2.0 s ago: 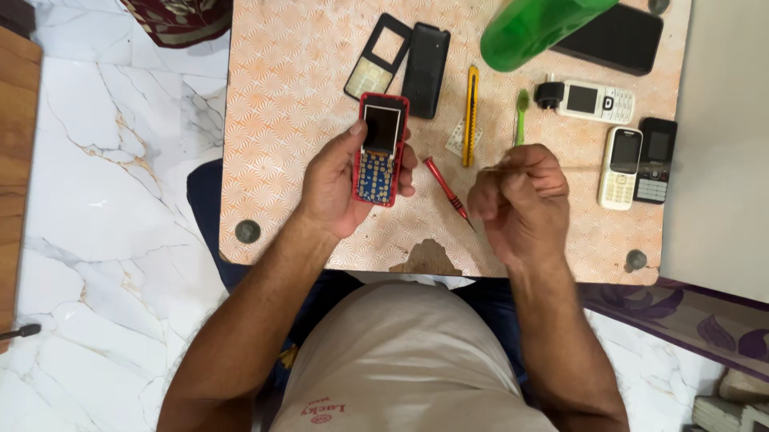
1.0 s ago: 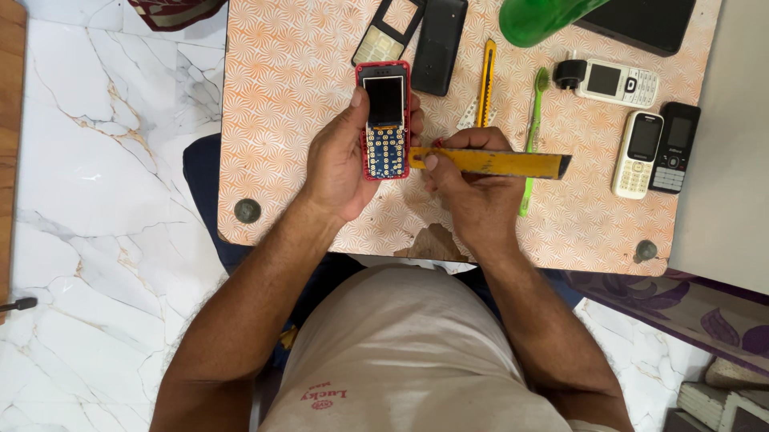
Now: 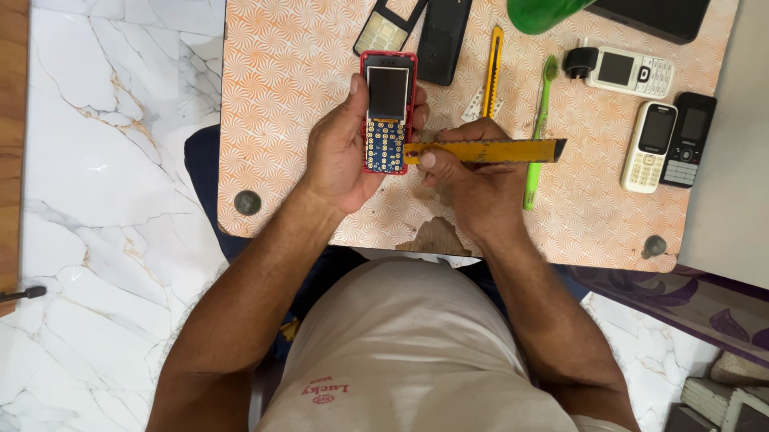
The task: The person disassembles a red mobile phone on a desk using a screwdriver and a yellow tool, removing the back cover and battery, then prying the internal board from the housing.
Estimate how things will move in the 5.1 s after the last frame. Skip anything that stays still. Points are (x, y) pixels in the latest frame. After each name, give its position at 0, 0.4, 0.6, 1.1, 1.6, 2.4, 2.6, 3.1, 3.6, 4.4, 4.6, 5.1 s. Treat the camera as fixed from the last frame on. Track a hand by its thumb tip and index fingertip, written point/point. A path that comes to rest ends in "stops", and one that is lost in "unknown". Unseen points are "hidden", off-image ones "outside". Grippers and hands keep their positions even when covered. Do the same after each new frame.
opened red mobile phone: (387, 113) (388, 114) (390, 115) (407, 128) (427, 142) (405, 118) (407, 117) (412, 124) stops
wide flat yellow blade tool: (484, 151) (482, 153) (485, 153) (545, 141) (572, 163) (508, 178) (526, 170) (526, 130) stops
slim yellow utility knife: (491, 78) (491, 78) (491, 78) (491, 78) (491, 78) (491, 78) (491, 78) (491, 78) (503, 126) (496, 140) (497, 146) (503, 147)
left hand: (348, 79)/(414, 88) (350, 79)/(412, 87) (355, 78)/(417, 88) (375, 92)/(438, 116) (415, 166)/(450, 135) (400, 140)/(428, 108) (400, 142)/(430, 104) (411, 139)/(435, 108) (407, 145)/(442, 110) (405, 144)/(439, 108) (408, 146)/(438, 121) (403, 145)/(439, 111)
right hand: (426, 153)/(442, 142) (429, 156)/(443, 142) (431, 153)/(447, 143) (493, 133)/(497, 128) (495, 149)/(507, 131) (504, 200)/(511, 205) (516, 183)/(525, 195) (488, 84)/(516, 29) (504, 148)/(493, 122) (501, 160)/(483, 149) (507, 154)/(490, 152) (511, 159)/(489, 149)

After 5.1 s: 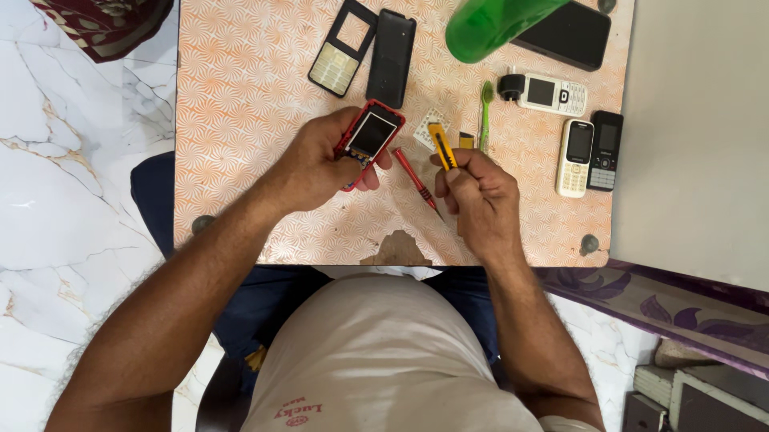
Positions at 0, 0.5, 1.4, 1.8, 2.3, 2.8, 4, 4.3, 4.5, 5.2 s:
slim yellow utility knife: (448, 161) (449, 170) (482, 138) (467, 155) (456, 146) (448, 152) (458, 117) (457, 117) (461, 116) (471, 124)
left hand: (357, 164)/(387, 131) (351, 164)/(384, 132) (356, 165)/(387, 131) (355, 170)/(393, 132) (357, 168)/(388, 141) (355, 170)/(388, 142) (355, 170)/(392, 144) (357, 165)/(391, 147) (355, 163)/(391, 140) (353, 162)/(385, 134)
right hand: (456, 172)/(436, 163) (458, 178)/(446, 185) (495, 157)/(481, 112) (464, 149)/(468, 131) (446, 141)/(452, 131) (436, 146)/(441, 137) (454, 115)/(449, 109) (456, 112)/(450, 109) (461, 112)/(456, 107) (469, 120)/(472, 111)

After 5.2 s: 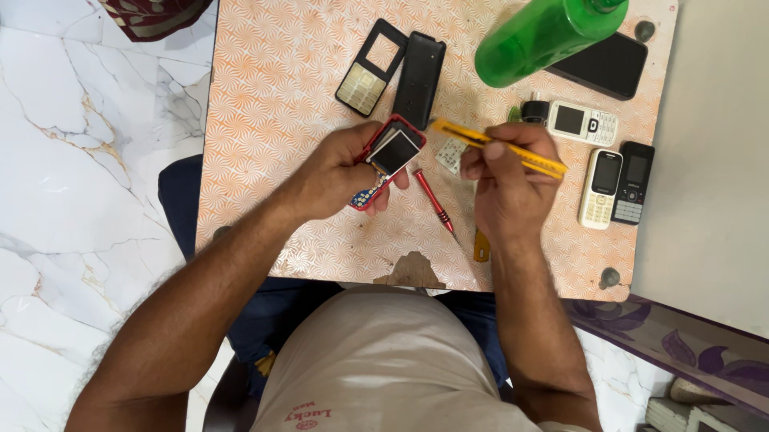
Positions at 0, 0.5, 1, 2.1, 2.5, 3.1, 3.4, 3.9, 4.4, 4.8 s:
slim yellow utility knife: (499, 148) (462, 141) (452, 137) (439, 180) (415, 192) (475, 184) (472, 187) (454, 184) (459, 171) (465, 155)
left hand: (379, 174)/(412, 149) (371, 169)/(401, 126) (378, 159)/(404, 123) (353, 116)/(402, 128) (354, 113)/(404, 122) (381, 151)/(408, 132) (383, 149)/(408, 130) (385, 146)/(407, 124) (383, 144)/(405, 119) (372, 130)/(404, 121)
right hand: (496, 143)/(499, 134) (403, 163)/(431, 137) (393, 162)/(425, 136) (380, 194)/(403, 194) (365, 229)/(391, 205) (461, 190)/(463, 173) (464, 183)/(473, 170) (446, 180)/(454, 171) (453, 172)/(458, 160) (473, 156)/(466, 145)

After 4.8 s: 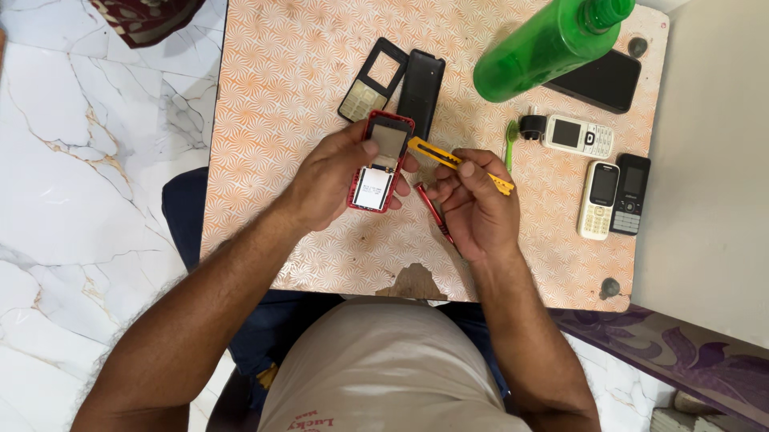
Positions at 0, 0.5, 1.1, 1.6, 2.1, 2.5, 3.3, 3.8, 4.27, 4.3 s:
slim yellow utility knife: (461, 166) (453, 175) (479, 169) (408, 176) (432, 163) (436, 160) (439, 157) (456, 153) (523, 186) (523, 191)
left hand: (372, 142)/(402, 133) (349, 118)/(400, 138) (354, 123)/(397, 141) (354, 127)/(392, 145) (356, 132)/(403, 151) (359, 134)/(406, 156) (361, 134)/(405, 163) (361, 133)/(404, 152) (358, 131)/(401, 143) (358, 131)/(400, 142)
right hand: (469, 166)/(462, 156) (463, 177)/(456, 165) (477, 190)/(473, 158) (377, 202)/(394, 177) (404, 167)/(417, 165) (406, 162)/(423, 160) (409, 161)/(427, 157) (421, 158)/(443, 152) (503, 186)/(507, 184) (503, 191)/(508, 189)

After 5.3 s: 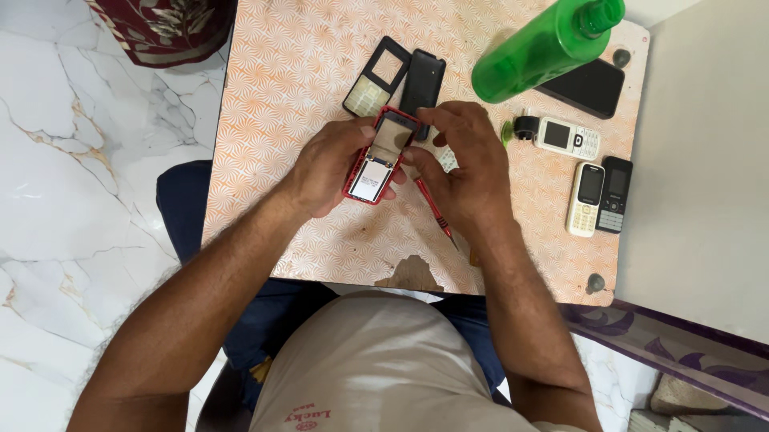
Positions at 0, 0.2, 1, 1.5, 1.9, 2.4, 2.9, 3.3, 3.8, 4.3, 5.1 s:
opened red mobile phone: (382, 155) (379, 150) (374, 156) (373, 159) (376, 157) (377, 158) (377, 157) (377, 157) (374, 160) (376, 160) (360, 196)
slim yellow utility knife: (481, 154) (472, 149) (475, 143) (437, 168) (430, 170) (426, 170) (424, 169) (417, 170) (417, 166) (413, 168) (475, 215)
left hand: (367, 124)/(407, 135) (368, 119)/(400, 132) (370, 121)/(399, 133) (372, 123)/(398, 136) (379, 135)/(399, 134) (379, 137)/(398, 136) (380, 138)/(398, 136) (380, 139)/(393, 132) (377, 134)/(392, 138) (380, 134)/(392, 140) (355, 168)/(372, 162)
right hand: (406, 152)/(422, 113) (446, 158)/(453, 134) (467, 146)/(483, 115) (436, 183)/(436, 165) (431, 179)/(430, 162) (425, 177)/(424, 162) (423, 176)/(422, 164) (418, 177)/(416, 166) (420, 176)/(414, 170) (417, 177)/(409, 169) (459, 195)/(441, 195)

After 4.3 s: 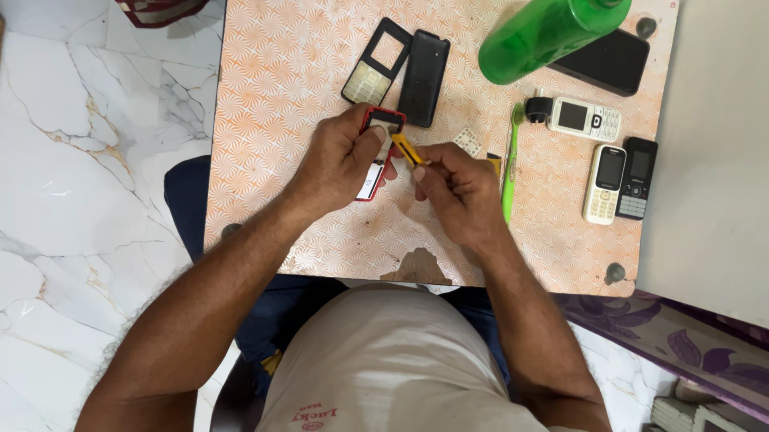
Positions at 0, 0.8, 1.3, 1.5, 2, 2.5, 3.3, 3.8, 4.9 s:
opened red mobile phone: (379, 152) (363, 190) (364, 205) stops
slim yellow utility knife: (417, 160) (482, 207) (428, 222) (421, 228) (419, 228) (418, 229) (411, 230) (435, 227) (431, 245)
left hand: (381, 126)/(395, 131) (357, 161)/(374, 154) (359, 185)/(369, 172) (359, 187)/(370, 173) (357, 187)/(367, 173) (358, 186)/(366, 172) (359, 185)/(366, 171) (348, 180)/(369, 172) (338, 175)/(369, 170)
right hand: (421, 169)/(412, 160) (464, 186)/(446, 187) (403, 204)/(410, 192) (396, 209)/(404, 199) (395, 206)/(404, 198) (395, 206)/(403, 199) (391, 205)/(398, 198) (412, 209)/(424, 192) (368, 268)/(402, 225)

